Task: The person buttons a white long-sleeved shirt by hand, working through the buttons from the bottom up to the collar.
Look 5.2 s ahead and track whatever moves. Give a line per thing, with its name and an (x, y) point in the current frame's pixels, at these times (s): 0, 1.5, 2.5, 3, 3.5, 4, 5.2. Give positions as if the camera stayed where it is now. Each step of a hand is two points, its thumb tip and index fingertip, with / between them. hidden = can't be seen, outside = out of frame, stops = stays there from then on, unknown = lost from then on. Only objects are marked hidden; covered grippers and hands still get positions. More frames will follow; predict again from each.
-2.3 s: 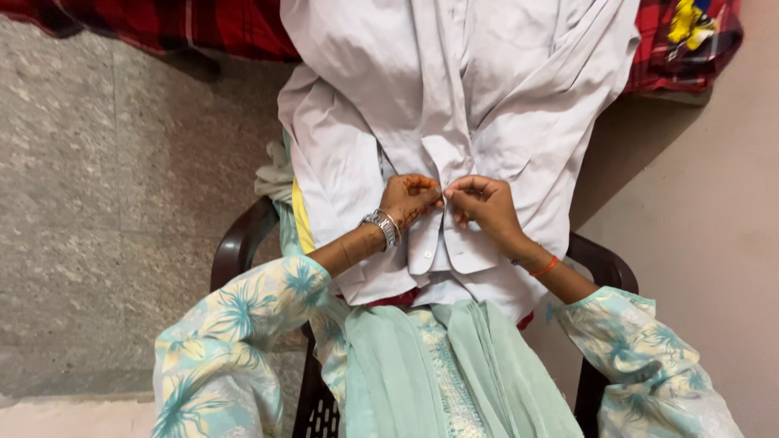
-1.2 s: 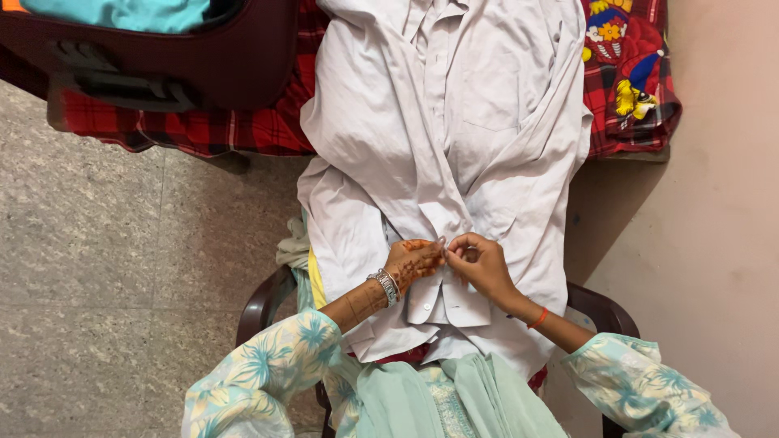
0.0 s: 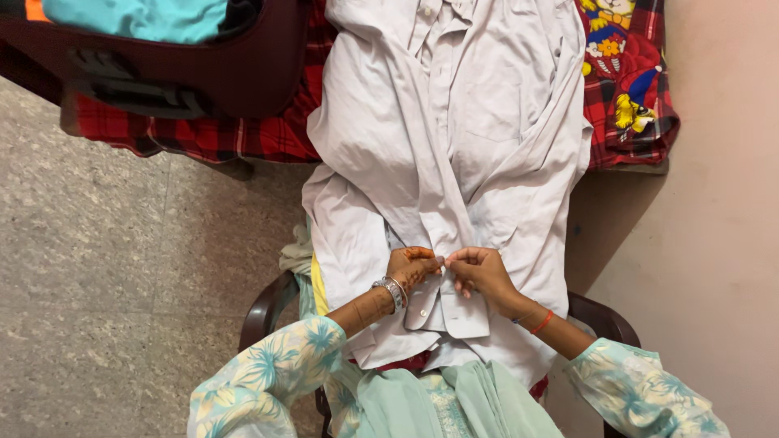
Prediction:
white long-sleeved shirt: (444, 189) (441, 198) (441, 198) (439, 197) (442, 196) (438, 201) (429, 197)
left hand: (440, 261)/(439, 260) (438, 251)/(440, 258) (441, 256)/(441, 265) (443, 255)/(445, 264) (443, 259)/(438, 261) (380, 251)/(379, 237) (447, 256)/(459, 246)
right hand: (451, 264)/(449, 266) (450, 259)/(450, 254) (451, 262)/(454, 255) (452, 257)/(453, 253) (457, 254)/(453, 259) (502, 218)/(504, 216) (504, 272)/(500, 265)

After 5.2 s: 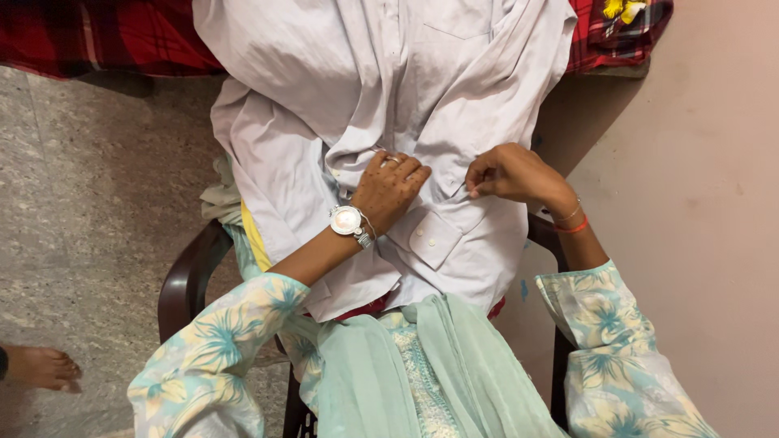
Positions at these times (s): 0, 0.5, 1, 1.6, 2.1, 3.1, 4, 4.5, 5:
white long-sleeved shirt: (387, 112) (384, 114) (378, 115) (385, 117) (394, 124) (402, 124) (402, 119) stops
left hand: (412, 182)/(425, 170) (438, 203)/(435, 179) (437, 197)/(422, 180) (418, 177)/(411, 172) (412, 172)/(417, 168) (422, 181)/(419, 177) stops
right hand: (475, 196)/(471, 189) (454, 200)/(449, 196) (444, 204)/(442, 200) (442, 202)/(428, 191) (448, 197)/(442, 189) (437, 203)/(436, 195) (434, 189)/(433, 179) (435, 189)/(431, 181) (438, 180)/(432, 174)

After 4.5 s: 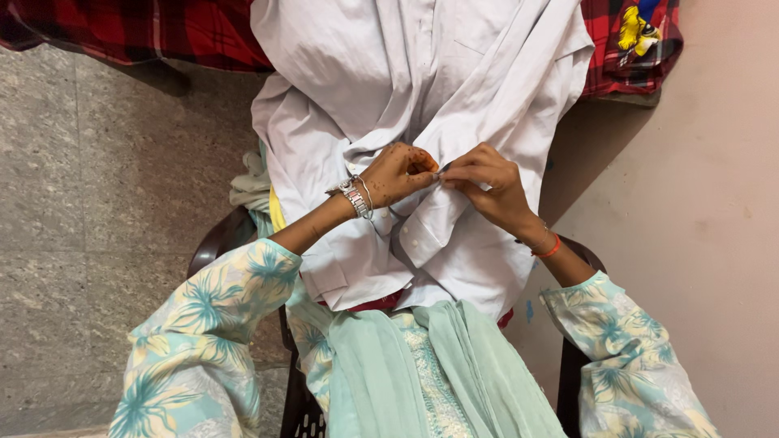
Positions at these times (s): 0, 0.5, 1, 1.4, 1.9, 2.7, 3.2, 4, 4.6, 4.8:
right hand: (448, 185)/(445, 176) (451, 177)/(446, 170) (444, 185)/(442, 177) (449, 178)/(445, 169) (454, 174)/(445, 160) (452, 170)/(450, 156) (451, 175)/(453, 166) (458, 177)/(453, 170) (460, 176)/(457, 173) (461, 174)/(461, 171)

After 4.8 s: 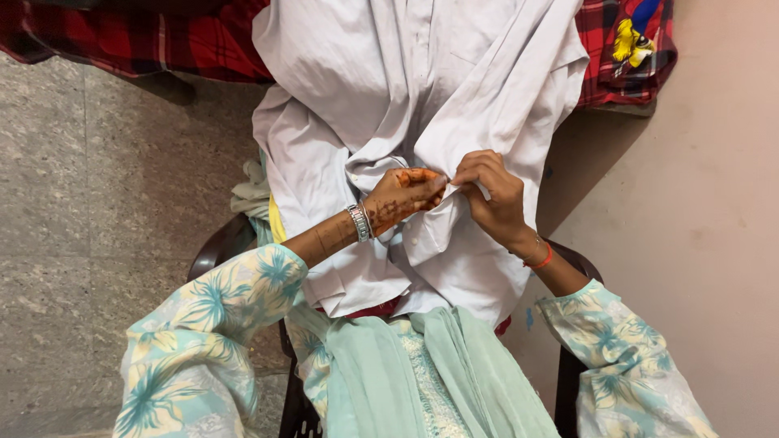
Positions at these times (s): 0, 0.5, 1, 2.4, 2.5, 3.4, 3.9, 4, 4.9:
left hand: (441, 179)/(444, 189) (439, 183)/(443, 186) (433, 177)/(441, 184) (438, 172)/(438, 164) (436, 166)/(439, 161) (415, 142)/(412, 130) (437, 184)/(438, 169) (438, 186)/(438, 171) (439, 190)/(446, 173)
right hand: (459, 182)/(460, 180) (454, 193)/(457, 182) (450, 193)/(452, 186) (435, 207)/(449, 172) (451, 189)/(450, 166) (459, 181)/(446, 175) (460, 183)/(451, 179) (461, 185)/(452, 181) (469, 182)/(464, 182)

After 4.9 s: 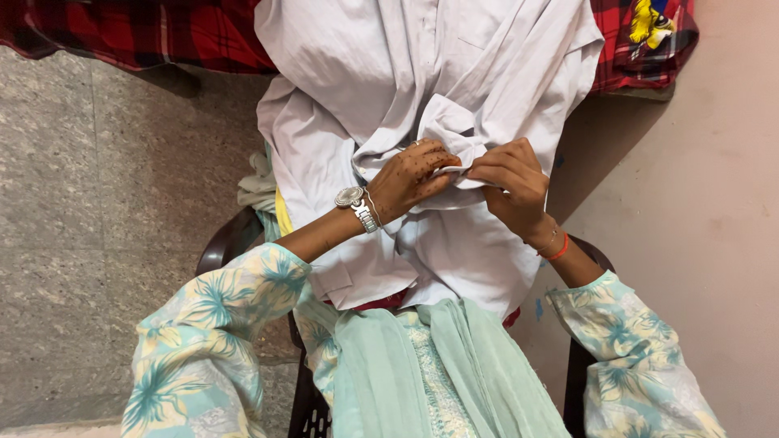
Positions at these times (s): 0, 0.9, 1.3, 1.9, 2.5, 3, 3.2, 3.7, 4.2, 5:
left hand: (449, 181)/(456, 163) (451, 190)/(446, 170) (448, 190)/(443, 169) (441, 190)/(437, 172) (441, 191)/(447, 166) (441, 185)/(446, 173) (436, 184)/(444, 165) (440, 182)/(455, 160) (410, 203)/(398, 183) (399, 208)/(398, 197)
right hand: (480, 173)/(475, 173) (482, 176)/(465, 160) (478, 183)/(460, 165) (463, 188)/(452, 168) (456, 188)/(456, 173) (460, 186)/(457, 173) (462, 183)/(460, 161) (462, 175)/(459, 154) (470, 211)/(465, 198) (428, 207)/(413, 187)

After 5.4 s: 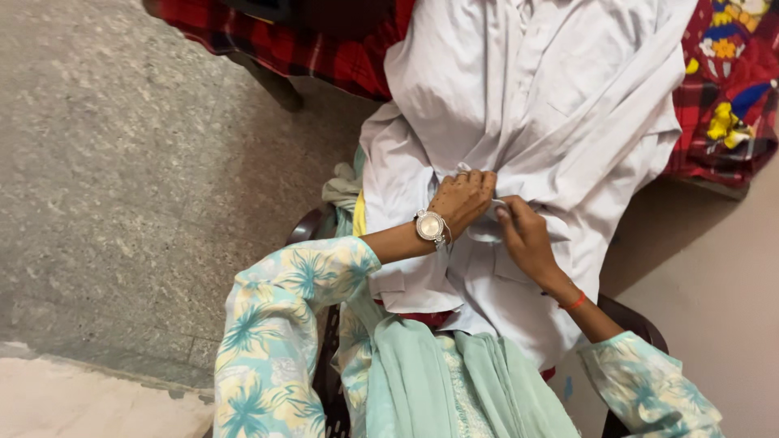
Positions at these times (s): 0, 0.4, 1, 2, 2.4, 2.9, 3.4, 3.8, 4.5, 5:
white long-sleeved shirt: (505, 152) (509, 152) (504, 165) (498, 171) stops
left hand: (480, 193)/(481, 178) (473, 194)/(484, 181) (469, 220)/(484, 206) (473, 221)/(483, 211) (485, 222)/(480, 213) (481, 212)/(479, 206) (480, 214)/(476, 210) (477, 212)/(474, 207) (475, 212)/(470, 207) (476, 220)/(474, 217)
right hand: (500, 211)/(497, 209) (497, 220)/(493, 213) (503, 213)/(498, 208) (500, 217)/(493, 213) (498, 217)/(491, 213) (494, 221)/(491, 213) stops

